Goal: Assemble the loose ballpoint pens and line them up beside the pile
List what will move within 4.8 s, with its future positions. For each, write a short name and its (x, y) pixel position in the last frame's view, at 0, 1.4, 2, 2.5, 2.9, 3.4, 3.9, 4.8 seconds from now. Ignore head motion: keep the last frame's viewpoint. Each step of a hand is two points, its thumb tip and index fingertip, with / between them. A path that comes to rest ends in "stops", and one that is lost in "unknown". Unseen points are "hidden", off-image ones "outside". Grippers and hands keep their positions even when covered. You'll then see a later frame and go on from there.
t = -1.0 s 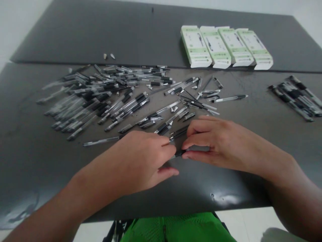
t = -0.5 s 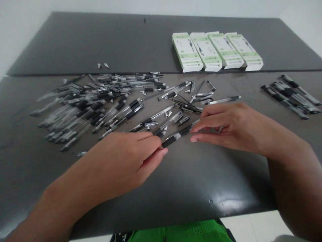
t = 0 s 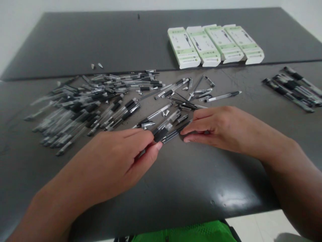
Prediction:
clear pen barrel with black grip: (156, 136) (156, 131) (159, 132) (160, 134) (165, 135) (174, 147) stops
black ink refill: (175, 132) (176, 134) (181, 139) (183, 143) (193, 124) (278, 51) hidden hidden
left hand: (155, 146)/(142, 160) (151, 139)/(137, 157) (156, 140)/(141, 156) (159, 141)/(143, 157) (164, 144)/(147, 162) (174, 152)/(161, 166) stops
right hand: (188, 140)/(183, 140) (180, 136)/(173, 133) (184, 139)/(181, 140) (186, 141)/(190, 150) (198, 126)/(190, 126) (262, 58)/(253, 40) unknown

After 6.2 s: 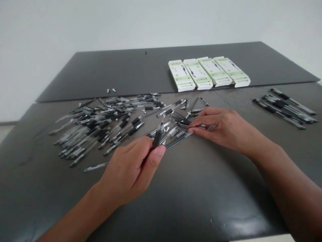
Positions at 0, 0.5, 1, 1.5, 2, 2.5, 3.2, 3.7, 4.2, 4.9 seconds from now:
clear pen barrel with black grip: (156, 140) (156, 137) (136, 126) (113, 114) (111, 111) (116, 111) (120, 112) (147, 129) (174, 157) (174, 159)
black ink refill: (160, 130) (161, 126) (136, 108) (110, 92) (107, 88) (113, 88) (119, 91) (154, 112) (186, 144) (185, 146)
silver pen tip cone: hidden hidden hidden hidden hidden hidden (165, 130) (178, 123) (195, 129) (195, 134)
left hand: (159, 147)/(153, 161) (158, 145)/(153, 158) (141, 134)/(135, 151) (118, 123)/(122, 143) (116, 122)/(115, 143) (121, 121)/(118, 144) (125, 122)/(120, 144) (145, 138)/(134, 157) (171, 163)/(158, 177) (167, 163)/(160, 179)
right hand: (192, 130)/(188, 129) (183, 134)/(180, 131) (185, 132)/(182, 129) (176, 127)/(173, 125) (167, 124)/(168, 125) (173, 123)/(169, 127) (172, 126)/(167, 130) (179, 127)/(181, 129) (192, 123)/(190, 129) (198, 132)/(190, 134)

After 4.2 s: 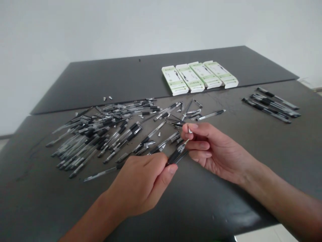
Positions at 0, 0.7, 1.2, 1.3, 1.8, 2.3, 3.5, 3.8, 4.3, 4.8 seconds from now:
clear pen barrel with black grip: (173, 159) (173, 160) (172, 160) (172, 159) (174, 160) (177, 163) (179, 164) (179, 163) (176, 161) (177, 161)
silver pen tip cone: (190, 130) (190, 136) (185, 144) (185, 144) (184, 142) (184, 144) (187, 144) (189, 146) (184, 144) (184, 145)
left hand: (170, 164)/(159, 180) (166, 165)/(161, 181) (168, 166)/(159, 181) (170, 163)/(159, 179) (179, 169)/(173, 179) (183, 174)/(177, 184) (185, 175)/(177, 185) (184, 175)/(177, 182) (180, 173)/(175, 183) (180, 171)/(175, 184)
right hand: (187, 126)/(186, 131) (193, 134)/(186, 136) (180, 155)/(182, 145) (178, 156)/(181, 146) (176, 149)/(173, 147) (187, 156)/(177, 140) (186, 151)/(167, 157) (180, 155)/(171, 151) (192, 151)/(176, 135) (180, 154)/(175, 143)

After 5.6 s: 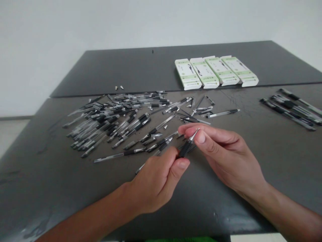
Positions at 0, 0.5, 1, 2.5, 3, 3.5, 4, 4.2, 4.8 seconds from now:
clear pen barrel with black grip: (185, 150) (196, 158) (205, 171) (187, 157) (187, 155) (192, 155) (192, 153) (191, 153) (196, 154)
silver pen tip cone: (194, 134) (212, 143) (230, 155) (206, 149) (205, 147) hidden hidden hidden hidden
clear pen cap with black clip: hidden hidden hidden (220, 135) (216, 142) (210, 148) (207, 145) (207, 145) (217, 143)
left hand: (188, 161)/(181, 171) (196, 171)/(185, 179) (208, 189)/(188, 193) (183, 159)/(185, 170) (180, 159)/(178, 173) (181, 161)/(189, 158) (184, 162)/(188, 156) (184, 161)/(188, 157) (187, 162)/(188, 167)
right hand: (194, 137)/(188, 132) (208, 121)/(201, 111) (152, 137)/(154, 137) (222, 140)/(214, 129) (221, 146)/(211, 137) (213, 153)/(202, 143) (209, 148)/(202, 139) (208, 149)/(201, 140) (215, 154)/(200, 122)

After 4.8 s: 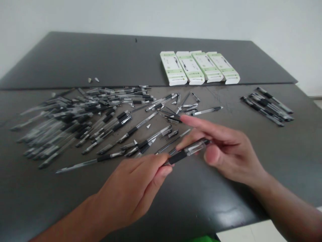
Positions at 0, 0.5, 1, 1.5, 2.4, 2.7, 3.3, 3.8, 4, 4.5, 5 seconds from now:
clear pen barrel with black grip: (176, 158) (231, 125) (265, 124) (263, 113) (266, 116) stops
clear pen cap with black clip: (197, 146) (261, 93) (247, 116) (244, 105) hidden hidden hidden hidden hidden hidden hidden
clear pen barrel with black grip: (142, 151) (142, 151) (142, 151) (142, 151) (142, 151) (142, 151) (142, 151) (132, 162) (131, 158) (140, 155) (146, 150)
left hand: (167, 167)/(169, 171) (161, 171)/(169, 160) (161, 179)/(167, 162) (167, 184)/(170, 168) (129, 135)/(130, 133) (118, 121)/(123, 122) (144, 157)/(139, 154) (139, 167)/(130, 166) (136, 164)/(128, 164) (135, 161)/(129, 165) (134, 164)/(134, 168)
right hand: (193, 160)/(178, 123) (227, 135)/(211, 137) (258, 124)/(255, 125) (256, 110)/(254, 110) (271, 106)/(269, 100) (174, 133)/(173, 131) (182, 155)/(181, 150) (181, 152)/(178, 150) (181, 153)/(177, 149) (182, 151)/(177, 151) (180, 151)/(178, 154)

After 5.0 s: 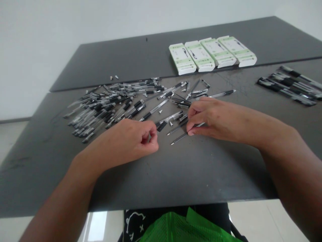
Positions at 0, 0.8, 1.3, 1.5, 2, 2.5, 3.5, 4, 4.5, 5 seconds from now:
clear pen barrel with black grip: (159, 128) (159, 120) (173, 135) (174, 136) (174, 136) (174, 134) (191, 154) (203, 162) (207, 161) (207, 157)
black ink refill: (188, 132) (186, 122) (233, 49) (241, 47) (242, 46) (239, 50) (201, 145) (215, 150) (218, 149) (217, 146)
left hand: (150, 140)/(151, 143) (156, 132)/(158, 134) (169, 142)/(166, 149) (170, 142)/(168, 149) (170, 144)/(170, 147) (169, 143)/(169, 147) (178, 162)/(181, 165) (178, 165)/(182, 171) (182, 164)/(184, 170) (183, 163)/(184, 170)
right hand: (191, 131)/(189, 135) (192, 122)/(190, 125) (226, 56)/(214, 47) (219, 62)/(216, 55) (218, 63)/(212, 60) (212, 71)/(214, 66) (190, 116)/(187, 115) (186, 123)/(184, 121) (167, 126)/(169, 124) (168, 124)/(172, 125)

